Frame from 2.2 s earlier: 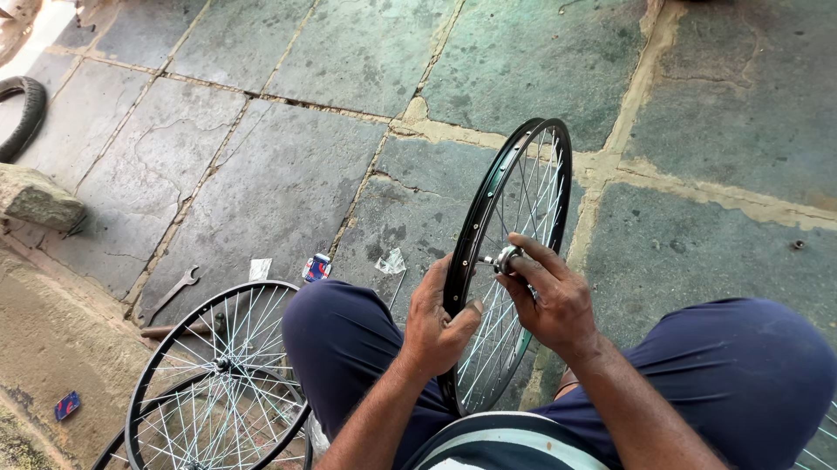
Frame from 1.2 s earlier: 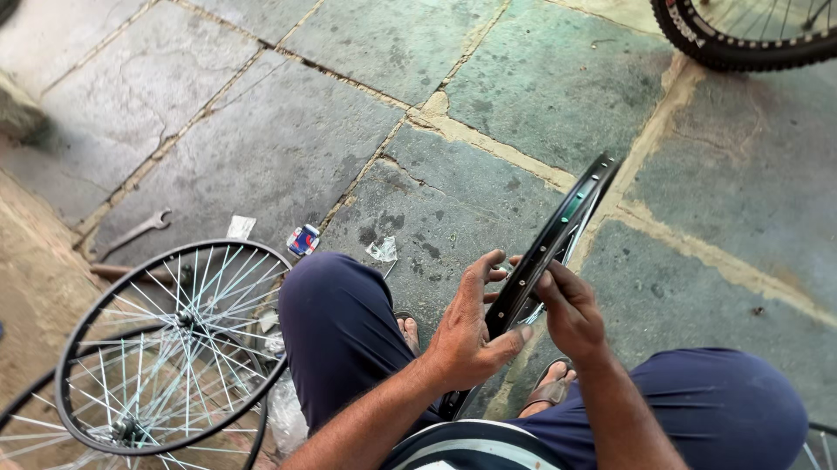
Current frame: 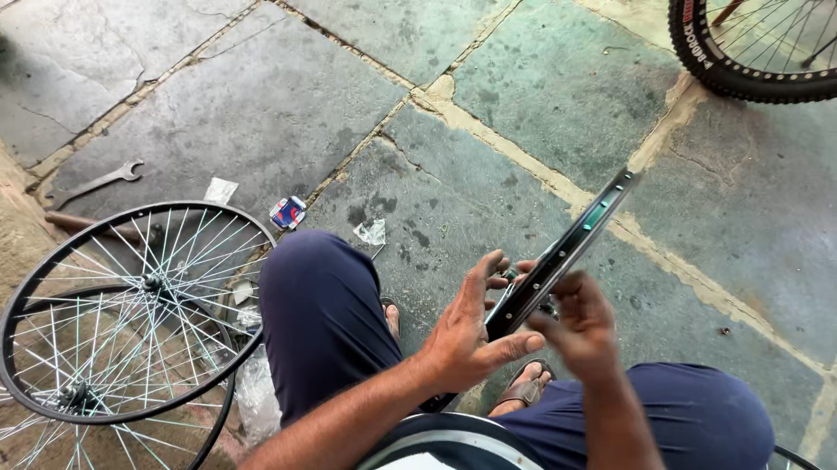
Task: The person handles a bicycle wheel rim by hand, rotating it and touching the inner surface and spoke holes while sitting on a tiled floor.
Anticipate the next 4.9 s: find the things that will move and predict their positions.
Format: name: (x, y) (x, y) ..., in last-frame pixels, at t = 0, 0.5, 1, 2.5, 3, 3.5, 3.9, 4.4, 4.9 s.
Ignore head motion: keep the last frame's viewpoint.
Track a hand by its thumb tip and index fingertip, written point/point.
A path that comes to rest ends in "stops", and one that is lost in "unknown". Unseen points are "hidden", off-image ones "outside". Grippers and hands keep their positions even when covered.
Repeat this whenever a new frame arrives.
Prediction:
black spoked bicycle wheel: (540, 282) (549, 276) (550, 271) (554, 271) (552, 272) (533, 277) (550, 278) (548, 272) (547, 273)
round silver spoke key: (547, 305) (550, 306) (554, 307) hidden hidden (557, 277) (559, 288) (562, 304) hidden
left hand: (538, 344)/(494, 250) (541, 345)/(493, 246) (540, 340)/(495, 251) (543, 339)/(505, 328) (543, 338)/(504, 331) (554, 299)/(549, 238) (513, 360)/(510, 295) (534, 364)/(502, 269) (529, 360)/(495, 286)
right hand: (532, 315)/(545, 285) (528, 307)/(519, 280) (537, 315)/(553, 291) (534, 285)/(552, 276) (523, 284)/(553, 272) (570, 282)/(564, 266) (559, 303)/(555, 282) (527, 296)/(548, 283) (551, 318)/(526, 286)

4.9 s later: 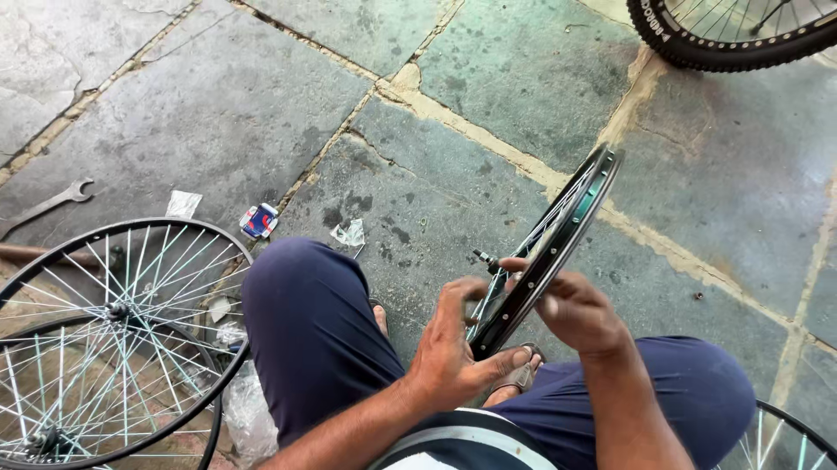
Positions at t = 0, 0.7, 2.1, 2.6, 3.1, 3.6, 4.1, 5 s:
black spoked bicycle wheel: (534, 268) (535, 261) (536, 266) (551, 276) (542, 271) stops
left hand: (522, 357)/(482, 284) (525, 356)/(502, 352) (525, 356)/(511, 349) (535, 368)/(507, 351) (527, 360)/(500, 353) (525, 357)/(493, 350) (525, 358)/(492, 351) (528, 362)/(495, 359)
right hand: (540, 313)/(513, 283) (515, 294)/(535, 265) (529, 288)/(542, 274) (508, 281)/(514, 264) (514, 289)/(542, 296) (521, 308)/(521, 278) (543, 300)/(528, 272) (529, 317)/(525, 284)

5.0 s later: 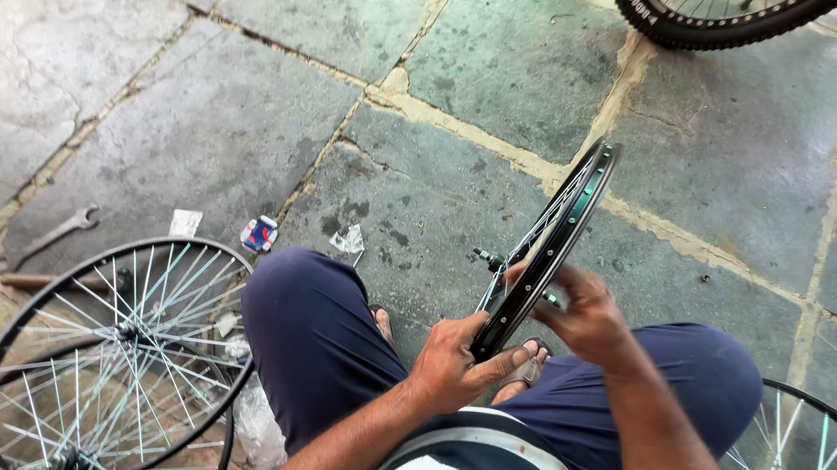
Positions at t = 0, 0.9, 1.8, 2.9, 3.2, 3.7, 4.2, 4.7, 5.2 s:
black spoked bicycle wheel: (534, 265) (535, 264) (531, 264) (525, 263) (532, 264) (527, 264) (529, 267) (530, 268) (517, 276)
round silver spoke key: (551, 299) (548, 301) (548, 298) (539, 293) (546, 299) (540, 297) (548, 299) (547, 295) (538, 278)
left hand: (522, 355)/(490, 354) (522, 354)/(495, 348) (521, 353)/(490, 352) (518, 352)/(491, 347) (520, 356)/(492, 353) (518, 353)/(490, 350) (523, 354)/(491, 355) (520, 350)/(489, 348) (541, 290)/(528, 226)
right hand: (521, 310)/(516, 278) (506, 278)/(543, 284) (519, 297)/(523, 278) (528, 308)/(515, 266) (499, 277)/(539, 288) (530, 307)/(516, 270) (515, 296)/(518, 277) (501, 284)/(528, 271) (548, 279)/(537, 264)

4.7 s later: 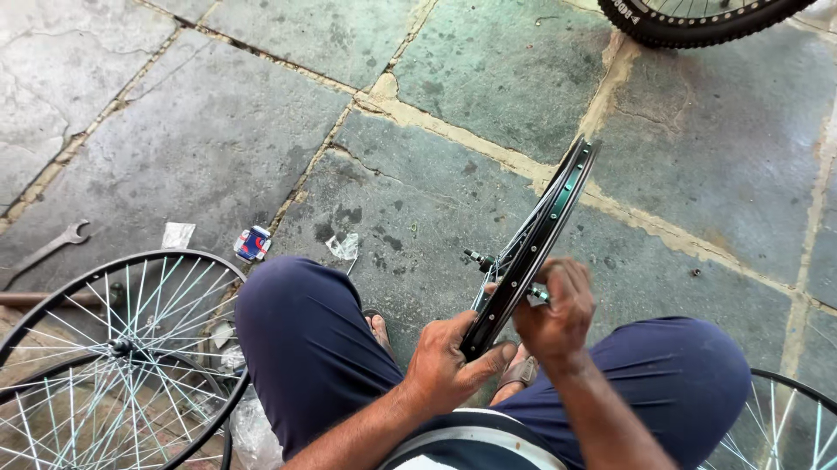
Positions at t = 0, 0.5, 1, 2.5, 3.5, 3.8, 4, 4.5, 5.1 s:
round silver spoke key: (538, 294) (529, 277) hidden (530, 300) hidden hidden hidden hidden hidden
left hand: (512, 349)/(481, 347) (530, 289)/(517, 227) (510, 342)/(476, 260) (515, 344)/(482, 339) (522, 347)/(484, 345) stops
right hand: (493, 285)/(519, 271) (539, 278)/(528, 264) (545, 271)/(524, 256) (497, 275)/(522, 290) (492, 292)/(485, 267) (485, 284)/(483, 270) (524, 303)/(501, 278) (522, 299)/(531, 274) (518, 296)/(513, 281)

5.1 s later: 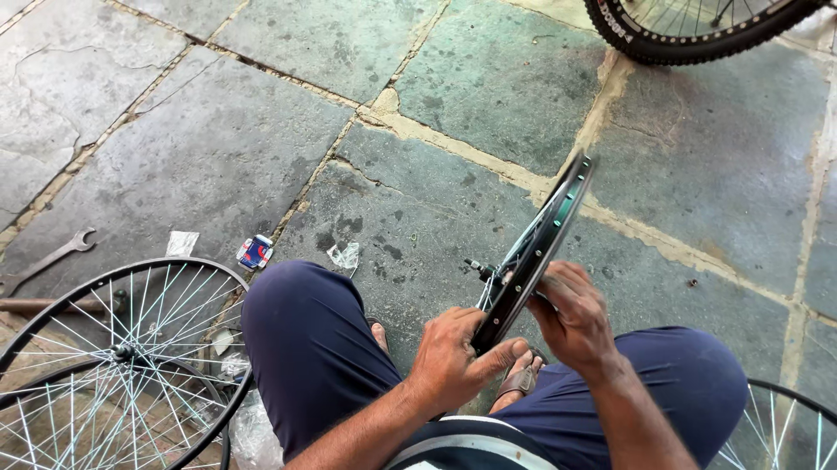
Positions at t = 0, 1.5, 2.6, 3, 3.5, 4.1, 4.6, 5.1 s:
round silver spoke key: hidden hidden hidden (549, 283) (526, 274) (514, 278) stops
left hand: (525, 351)/(489, 344) (523, 340)/(484, 285) (542, 329)/(521, 242) (529, 352)/(508, 267) (520, 364)/(499, 296) (528, 355)/(500, 288) (525, 355)/(493, 288) (524, 357)/(493, 288)
right hand: (519, 296)/(513, 281) (530, 299)/(519, 277) (524, 303)/(528, 282) (550, 301)/(557, 285) (548, 266)/(523, 247) (539, 291)/(532, 271) (539, 294)/(541, 272) (543, 299)/(540, 281)

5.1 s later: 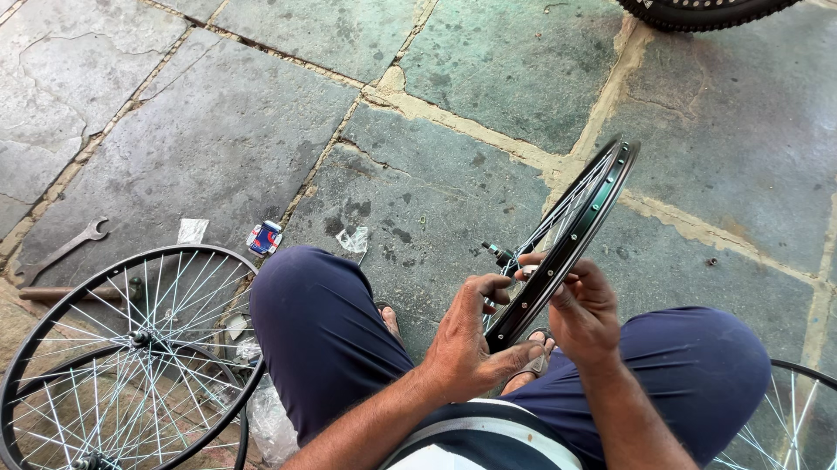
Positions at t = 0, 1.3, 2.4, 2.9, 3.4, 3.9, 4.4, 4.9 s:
black spoked bicycle wheel: (544, 260) (543, 268) (537, 266) (538, 268) (536, 261) (526, 253) stops
round silver spoke key: (530, 270) hidden hidden hidden hidden hidden hidden (544, 293)
left hand: (536, 353)/(503, 282) (538, 358)/(508, 334) (530, 349)/(498, 330) (533, 356)/(501, 336) (526, 354)/(496, 335) (520, 343)/(490, 328) stops
right hand: (555, 293)/(552, 274) (563, 300)/(558, 273) (522, 273)/(530, 260) (563, 300)/(532, 266) (504, 302)/(496, 275) (540, 296)/(507, 277) (530, 286)/(524, 266) (503, 272)/(542, 279)

